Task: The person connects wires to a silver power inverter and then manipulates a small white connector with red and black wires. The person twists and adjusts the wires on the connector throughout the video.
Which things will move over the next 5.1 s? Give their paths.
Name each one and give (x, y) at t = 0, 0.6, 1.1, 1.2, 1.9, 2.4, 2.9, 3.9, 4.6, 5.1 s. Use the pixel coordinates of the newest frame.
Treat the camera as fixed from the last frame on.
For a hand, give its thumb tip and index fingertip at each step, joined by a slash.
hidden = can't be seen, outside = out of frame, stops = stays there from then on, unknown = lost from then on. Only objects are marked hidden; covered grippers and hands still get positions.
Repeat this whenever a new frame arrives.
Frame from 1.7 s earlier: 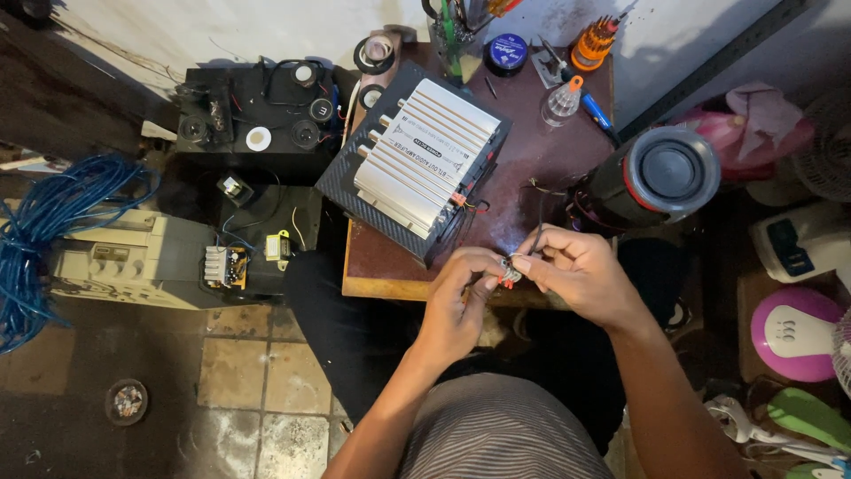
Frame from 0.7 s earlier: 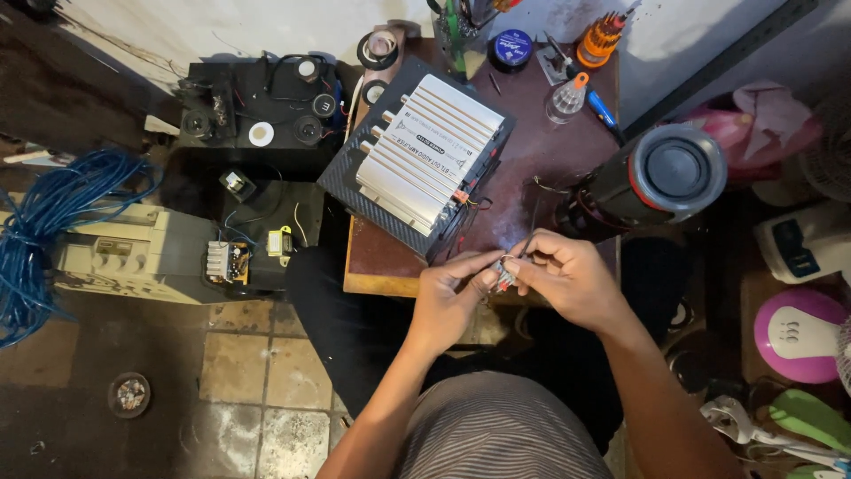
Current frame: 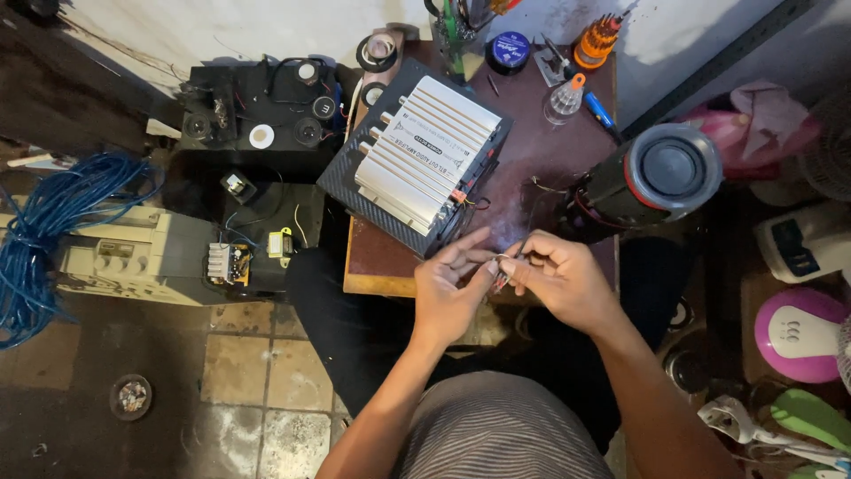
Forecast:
small white connector with orange levers: (501, 277) (504, 278) (508, 275) (512, 278) (518, 293) (513, 290) (513, 260) (529, 241) stops
thin black cable with wire ends: (532, 226) (534, 227) (561, 223) (562, 224) (549, 225) (571, 206) (550, 215) (553, 193) stops
left hand: (496, 268)/(488, 230) (496, 270)/(493, 233) (503, 277)/(504, 247) (508, 280)/(510, 251) (514, 289)/(523, 256) (505, 283)/(515, 255) (501, 260)/(499, 229) (507, 239)/(526, 244) (497, 241)/(520, 236) (500, 238)/(515, 232)
right hand: (507, 266)/(505, 262) (521, 253)/(519, 263) (542, 248)/(540, 242) (543, 248)/(540, 242) (528, 254)/(530, 250) (550, 223)/(548, 227) (536, 230)/(528, 234) (543, 206)/(532, 211) stops

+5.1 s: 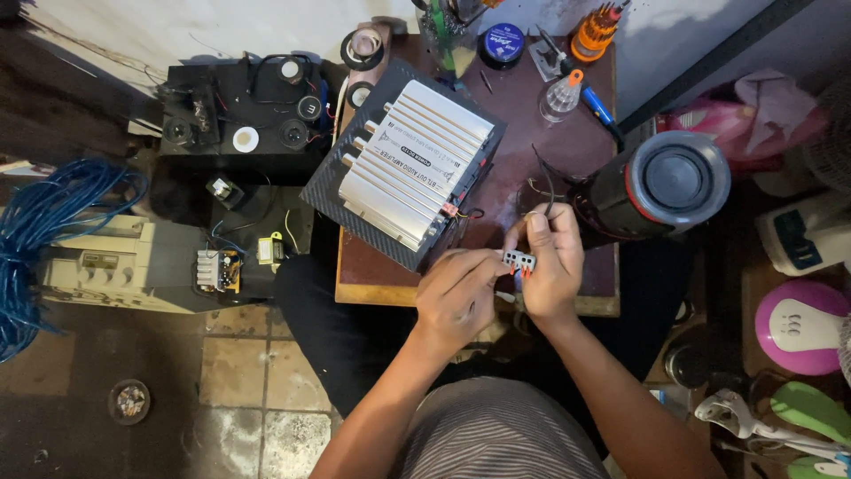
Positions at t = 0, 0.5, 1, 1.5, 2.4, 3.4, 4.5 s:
thin black cable with wire ends: (551, 201) (544, 194) (539, 198) (536, 201) (539, 198) (525, 199) (549, 207)
left hand: (493, 262)/(509, 256) (508, 260)/(514, 251) (500, 266)/(522, 278) (503, 293)/(519, 290) (501, 265)/(519, 260) (511, 264)/(516, 281) (487, 264)/(509, 232)
right hand: (539, 215)/(528, 217) (536, 206)/(524, 213) (530, 211)/(520, 218) (524, 215)/(514, 218) (534, 212)/(523, 217) (518, 213)/(509, 220) (535, 225)/(527, 231)

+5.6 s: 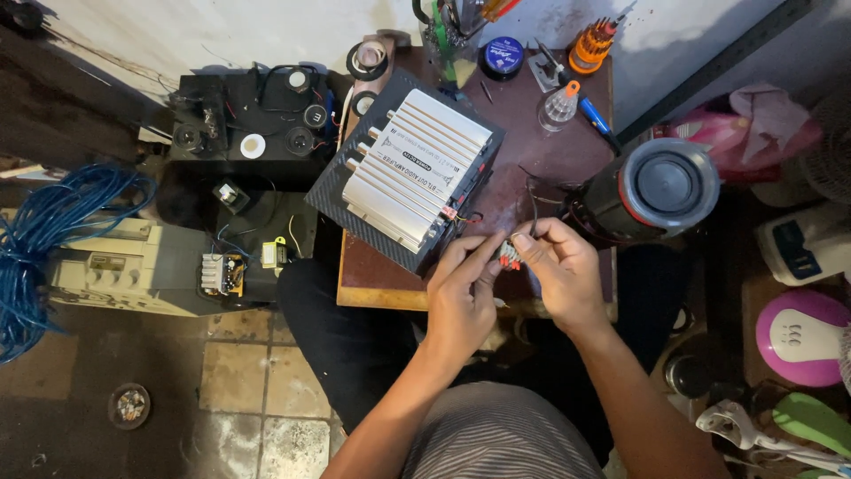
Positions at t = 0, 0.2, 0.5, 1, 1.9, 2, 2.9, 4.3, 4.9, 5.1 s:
small white connector with orange levers: (509, 255) (510, 256) (509, 256) (511, 256) (508, 258) (509, 256) (506, 254) (490, 268) stops
left hand: (496, 258)/(503, 232) (499, 258)/(505, 230) (498, 255)/(502, 230) (503, 256)/(509, 229) (515, 253)/(515, 235) (515, 252)/(514, 234) (503, 251)/(507, 237) (500, 283)/(500, 243) (505, 277)/(497, 236) (507, 277)/(497, 236)

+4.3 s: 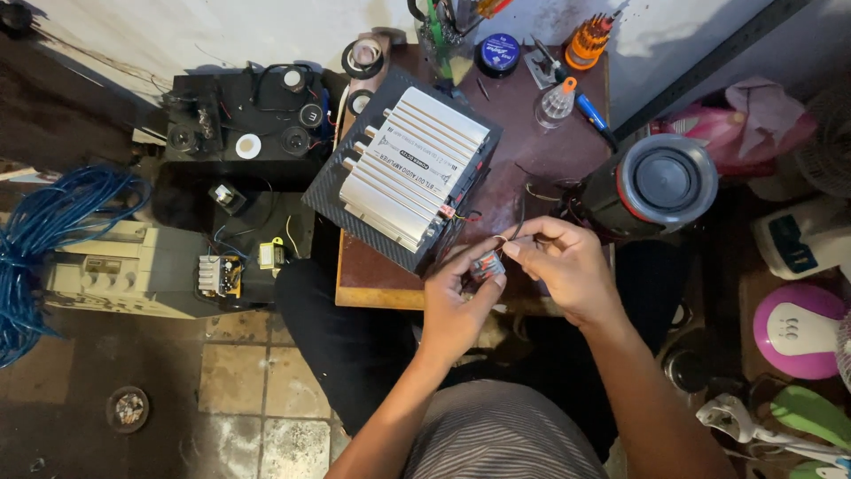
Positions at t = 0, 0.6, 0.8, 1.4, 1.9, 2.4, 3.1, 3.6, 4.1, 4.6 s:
left hand: (498, 280)/(498, 241) (503, 275)/(495, 234) (505, 275)/(495, 234) (508, 273)/(493, 230) (490, 267)/(495, 229) stops

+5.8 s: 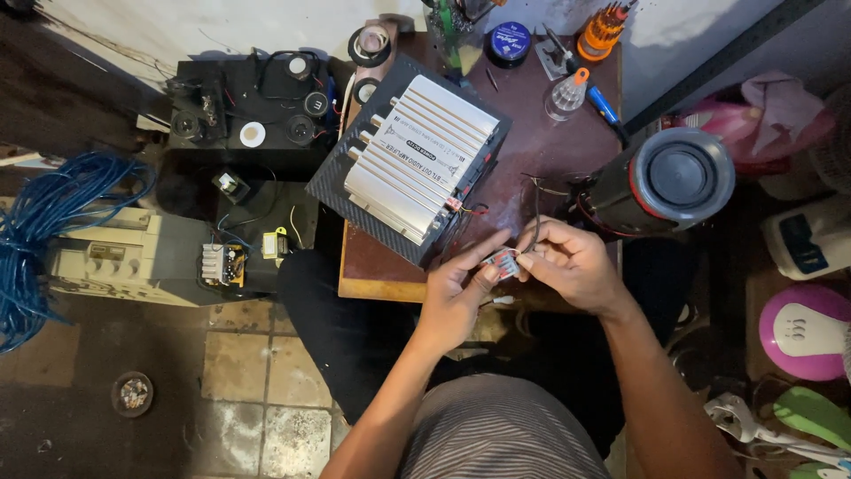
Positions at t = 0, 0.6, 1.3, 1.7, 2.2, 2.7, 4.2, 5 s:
small white connector with orange levers: (505, 263) (503, 262) (503, 267) (498, 267) (493, 268) (489, 272) (500, 272) (506, 260)
left hand: (500, 268)/(509, 234) (500, 267)/(505, 230) (505, 271)/(512, 242) (497, 267)/(509, 246) (492, 260)/(497, 240) (488, 266)/(484, 241) (498, 277)/(490, 246) (500, 275)/(492, 241)
right hand: (523, 257)/(518, 251) (520, 259)/(518, 254) (517, 267)/(515, 260) (510, 270)/(508, 263) (503, 265)/(503, 262) (508, 258)/(508, 262) (520, 256)/(516, 248) (516, 271)/(526, 257)

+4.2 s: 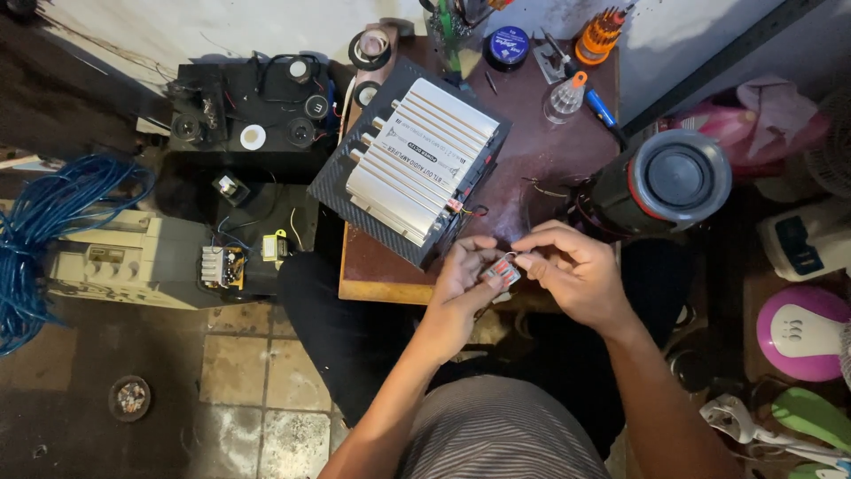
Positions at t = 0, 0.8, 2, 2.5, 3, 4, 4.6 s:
small white connector with orange levers: (501, 273) (507, 261) (491, 253) (506, 258) (504, 263) (505, 274) (518, 271)
left hand: (499, 277)/(492, 247) (501, 276)/(493, 242) (492, 264)/(485, 245) (496, 264)/(492, 245) (491, 265)/(491, 247) (503, 245)/(504, 238) (516, 232)/(519, 232)
right hand: (522, 257)/(517, 248) (518, 272)/(527, 258) (507, 258)/(507, 259) (526, 255)/(523, 233) (527, 248)/(522, 235) (518, 269)/(518, 259) (532, 243)/(531, 238)

